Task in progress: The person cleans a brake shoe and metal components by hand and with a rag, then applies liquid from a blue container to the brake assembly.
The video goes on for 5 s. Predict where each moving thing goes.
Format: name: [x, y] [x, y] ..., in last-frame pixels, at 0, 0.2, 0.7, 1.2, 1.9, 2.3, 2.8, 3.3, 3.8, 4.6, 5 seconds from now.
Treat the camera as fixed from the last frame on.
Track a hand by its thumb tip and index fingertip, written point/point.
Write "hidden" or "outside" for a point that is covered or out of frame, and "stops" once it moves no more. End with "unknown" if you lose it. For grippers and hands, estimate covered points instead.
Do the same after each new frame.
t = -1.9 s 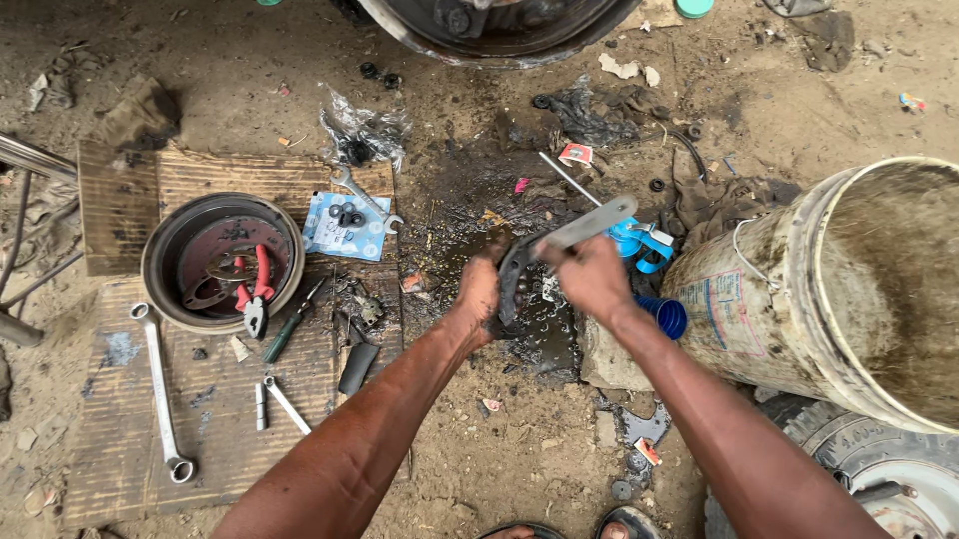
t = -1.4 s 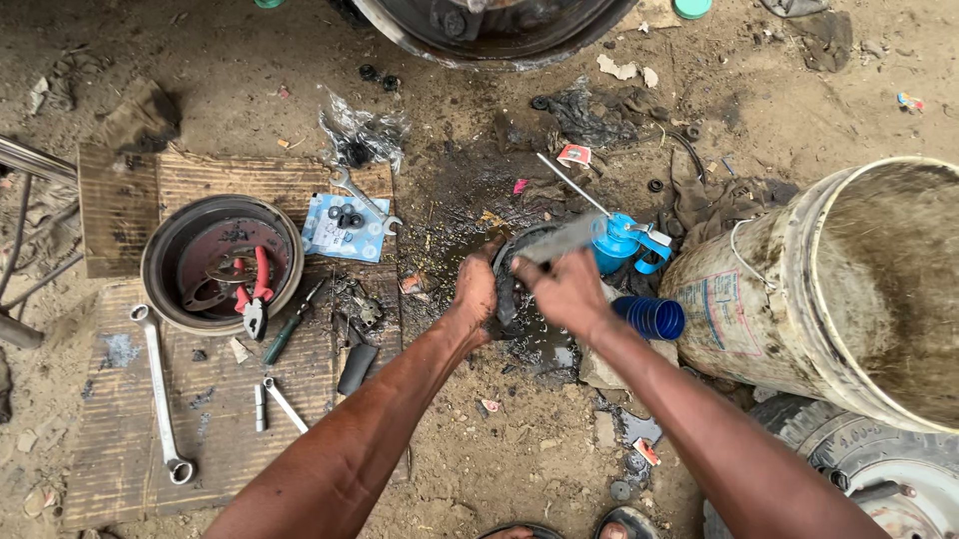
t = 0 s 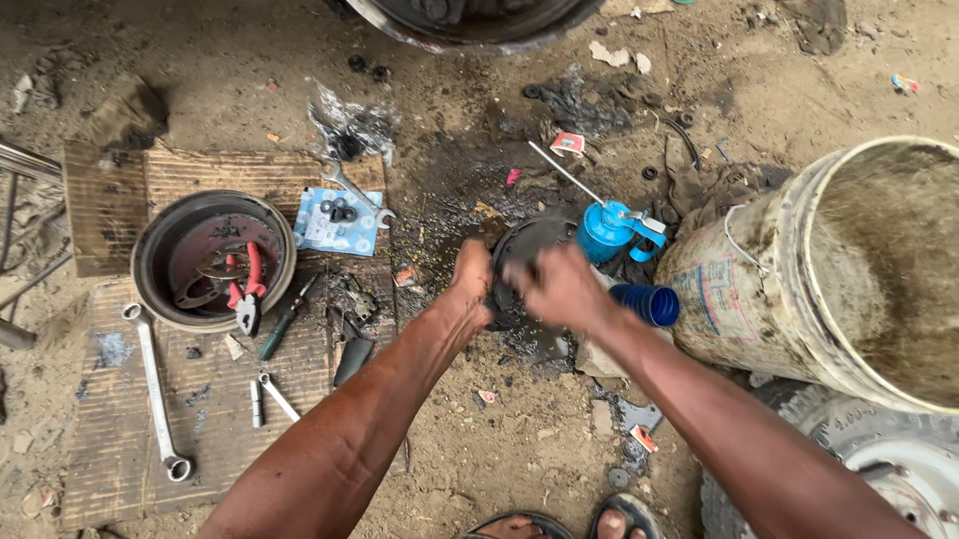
flat metal scraper blade: [539, 249] [537, 252] [535, 256] [541, 255] [539, 259] [543, 261] [543, 256] [547, 232] [566, 201] [540, 247] [584, 217]
left hand: [490, 246]/[511, 250] [487, 248]/[508, 247] [480, 239]/[506, 241] [483, 241]/[507, 240] [488, 242]/[517, 243] [496, 234]/[520, 229] [496, 241]/[517, 245] [498, 240]/[517, 249] [505, 249]/[526, 249] [467, 228]/[510, 245] [475, 237]/[501, 248]
right hand: [514, 266]/[538, 297] [521, 281]/[517, 282] [519, 280]/[509, 276] [520, 275]/[522, 284] [513, 284]/[526, 290] [532, 292]/[529, 297] [527, 285]/[519, 288] [531, 274]/[543, 288] [533, 244]/[539, 253] [516, 296]/[517, 295] [537, 255]/[547, 250]

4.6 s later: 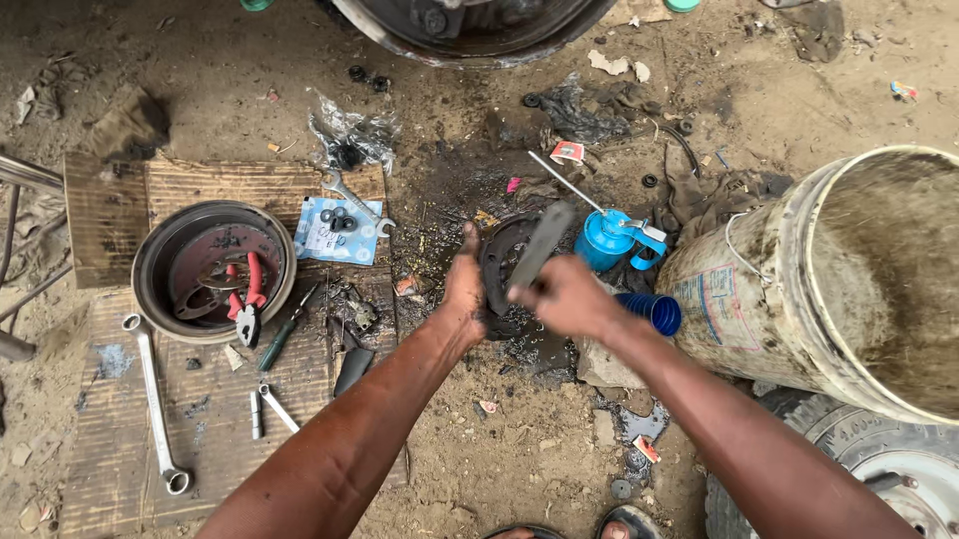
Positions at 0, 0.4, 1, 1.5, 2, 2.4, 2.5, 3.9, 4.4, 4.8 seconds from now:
flat metal scraper blade: [539, 249] [583, 219] [555, 229] [548, 231] [549, 242] [551, 231] [550, 232] [586, 215] [569, 226] [573, 221]
dark curved brake shoe: [496, 255] [497, 255] [512, 277] [518, 279] [514, 275] [512, 272] [511, 272] [480, 271] [481, 261] [509, 253]
left hand: [466, 231]/[510, 247] [475, 239]/[501, 250] [497, 248]/[520, 263] [501, 246]/[520, 266] [496, 257]/[518, 265] [494, 248]/[514, 263] [497, 245]/[515, 261] [467, 237]/[486, 252] [512, 256]/[507, 264] [540, 273]/[521, 282]
right hand: [516, 298]/[517, 297] [537, 256]/[547, 251] [528, 255]/[538, 267] [533, 249]/[544, 262] [545, 252]/[538, 248] [533, 252]/[526, 245] [546, 244]/[537, 243] [549, 250]/[568, 262] [539, 245]/[548, 263] [552, 243]/[551, 243]

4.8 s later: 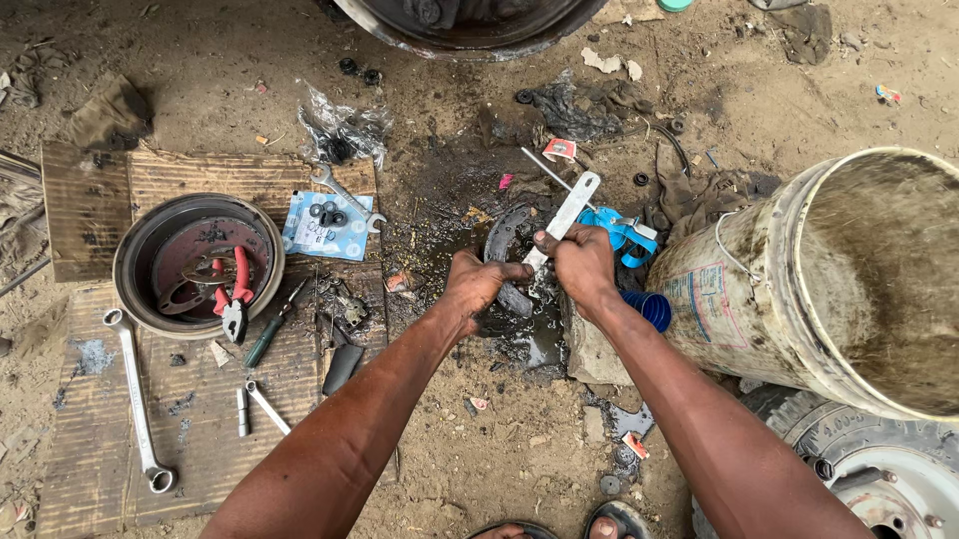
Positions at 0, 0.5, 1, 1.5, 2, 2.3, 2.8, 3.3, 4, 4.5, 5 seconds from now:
flat metal scraper blade: [563, 220] [555, 221] [561, 247] [569, 238] [590, 222] [603, 201] [602, 220] [591, 233] [555, 213] [552, 225] [548, 223]
dark curved brake shoe: [499, 252] [474, 255] [488, 262] [491, 256] [492, 264] [549, 264] [563, 274] [556, 286] stops
dark curved brake shoe: [485, 326] [485, 326] [485, 326] [485, 326] [485, 326] [485, 326] [485, 326] [464, 305] [488, 251] [506, 259] [514, 262]
dark blue ribbed plastic bottle: [647, 310] [647, 310] [647, 310] [647, 310] [647, 310] [647, 310] [667, 324] [659, 328] stops
left hand: [529, 272]/[510, 280] [488, 262]/[494, 268] [497, 254]/[503, 253] [495, 253]/[500, 261] [489, 256]/[498, 263] [550, 261]/[552, 272] [550, 282]/[547, 286] [455, 283]/[434, 297] [477, 241]/[492, 247] [502, 248]/[514, 253] [517, 248]/[528, 254]
right hand: [542, 242]/[541, 242] [560, 254]/[570, 252] [539, 296]/[538, 270] [559, 254]/[555, 246] [571, 241]/[583, 254] [588, 217]/[603, 219] [593, 236]/[599, 231] [577, 236]/[586, 235] [542, 226]/[541, 217] [536, 245]/[529, 238] [530, 244]/[521, 245]

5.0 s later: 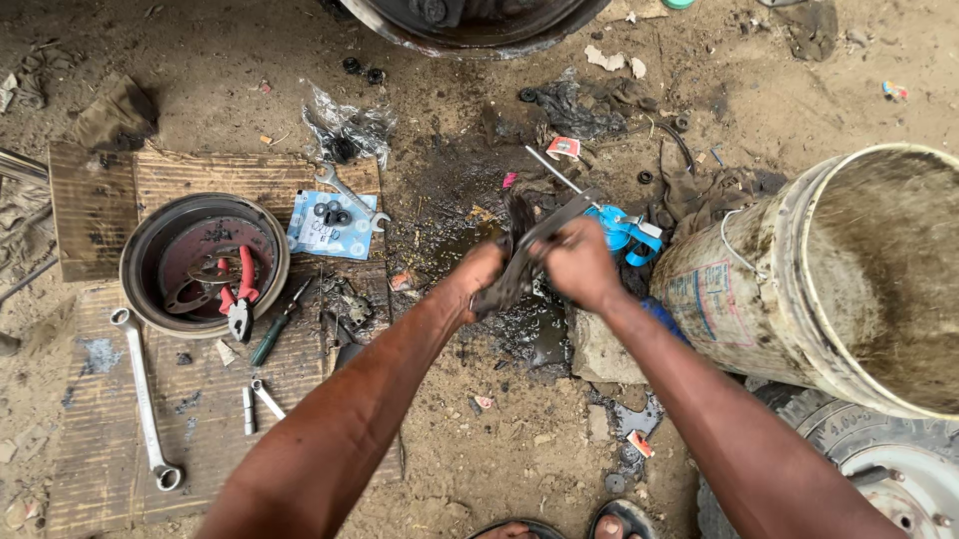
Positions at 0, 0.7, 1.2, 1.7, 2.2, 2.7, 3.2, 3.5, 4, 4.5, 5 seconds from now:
flat metal scraper blade: [551, 225] [544, 244] [546, 197] [537, 222] [542, 213] [530, 221] [529, 219] [564, 217] [562, 218] [569, 221] [550, 205]
dark curved brake shoe: [517, 262] [511, 252] [517, 241] [510, 237] [513, 228] [489, 218] [484, 214] [502, 241] [500, 245] [495, 262] [496, 263]
left hand: [520, 249]/[531, 256] [508, 230]/[516, 239] [510, 242]/[517, 237] [506, 238]/[511, 235] [509, 214]/[505, 214] [480, 208]/[485, 211] [467, 197]/[471, 203] [475, 221]/[498, 232] [486, 221]/[512, 237] [478, 233]/[506, 241] [480, 231]/[508, 234]
right hand: [533, 245]/[524, 246] [527, 268]/[522, 264] [541, 236]/[538, 237] [533, 259]/[524, 243] [533, 257]/[531, 253] [521, 253]/[518, 252] [514, 253]/[511, 247] [539, 241]/[542, 246] [542, 247]/[538, 236] [536, 243]/[534, 239] [520, 237]/[520, 232]

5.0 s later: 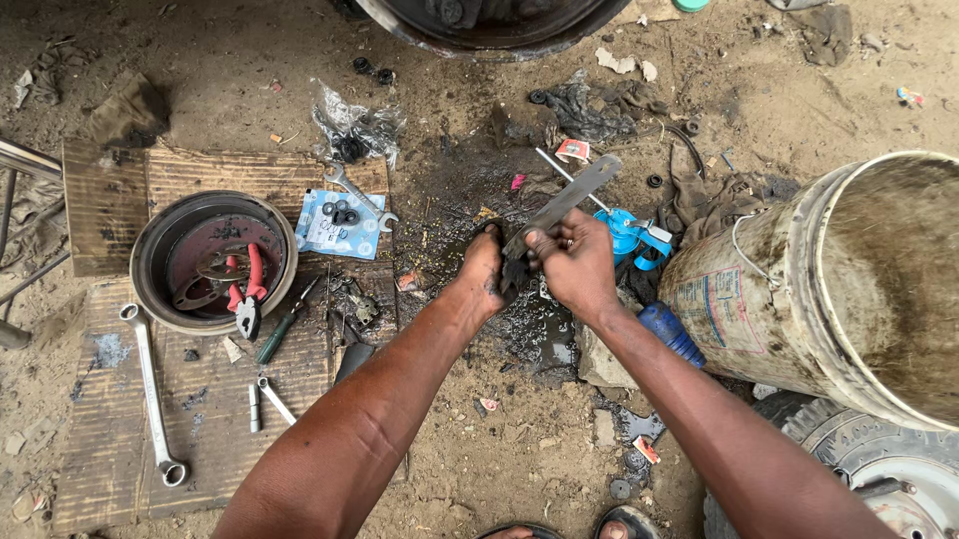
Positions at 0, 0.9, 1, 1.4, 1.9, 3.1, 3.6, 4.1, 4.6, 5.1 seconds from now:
flat metal scraper blade: [562, 205] [558, 202] [548, 208] [552, 227] [554, 228] [550, 220] [564, 205] [576, 202] [571, 221] [557, 211]
dark curved brake shoe: [506, 262] [503, 263] [507, 264] [505, 265] [507, 264] [518, 265] [509, 263] [522, 287] stops
left hand: [490, 230]/[518, 234] [489, 238]/[499, 235] [492, 240]/[506, 239] [510, 241]/[525, 245] [491, 244]/[507, 240] [488, 240]/[510, 238] [494, 235]/[521, 244] [508, 265]/[524, 261] [509, 263]/[515, 273] [519, 254]/[518, 255]
right hand: [531, 236]/[531, 231] [534, 226]/[530, 219] [537, 240]/[533, 236] [536, 256]/[531, 251] [536, 252]/[530, 249] [546, 244]/[539, 237] [551, 243]/[545, 236] [540, 237]/[540, 233] [543, 257]/[542, 252] [542, 262]/[543, 254]

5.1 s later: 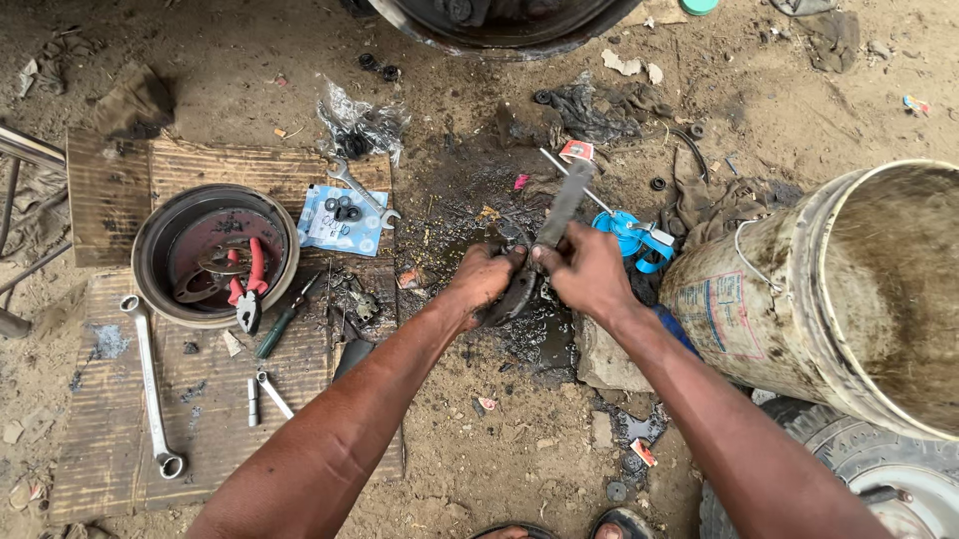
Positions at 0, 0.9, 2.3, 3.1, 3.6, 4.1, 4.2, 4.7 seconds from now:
flat metal scraper blade: [559, 214] [538, 241] [597, 206] [556, 239] [517, 229] [527, 220] [519, 223] [520, 214]
dark curved brake shoe: [518, 284] [507, 273] [561, 285] [479, 250] [495, 276] [495, 256] [493, 260] [497, 250]
left hand: [520, 256]/[519, 257] [521, 241]/[511, 251] [519, 302]/[521, 296] [462, 223]/[482, 224] [499, 231]/[520, 238] [496, 219]/[510, 226] [492, 218]/[505, 225] [498, 201]/[510, 204]
right hand: [543, 265]/[545, 257] [527, 290]/[526, 268] [566, 246]/[566, 242] [518, 269]/[518, 277] [501, 274]/[499, 257] [522, 271]/[511, 264] [509, 272]/[500, 259] [519, 262]/[514, 260]

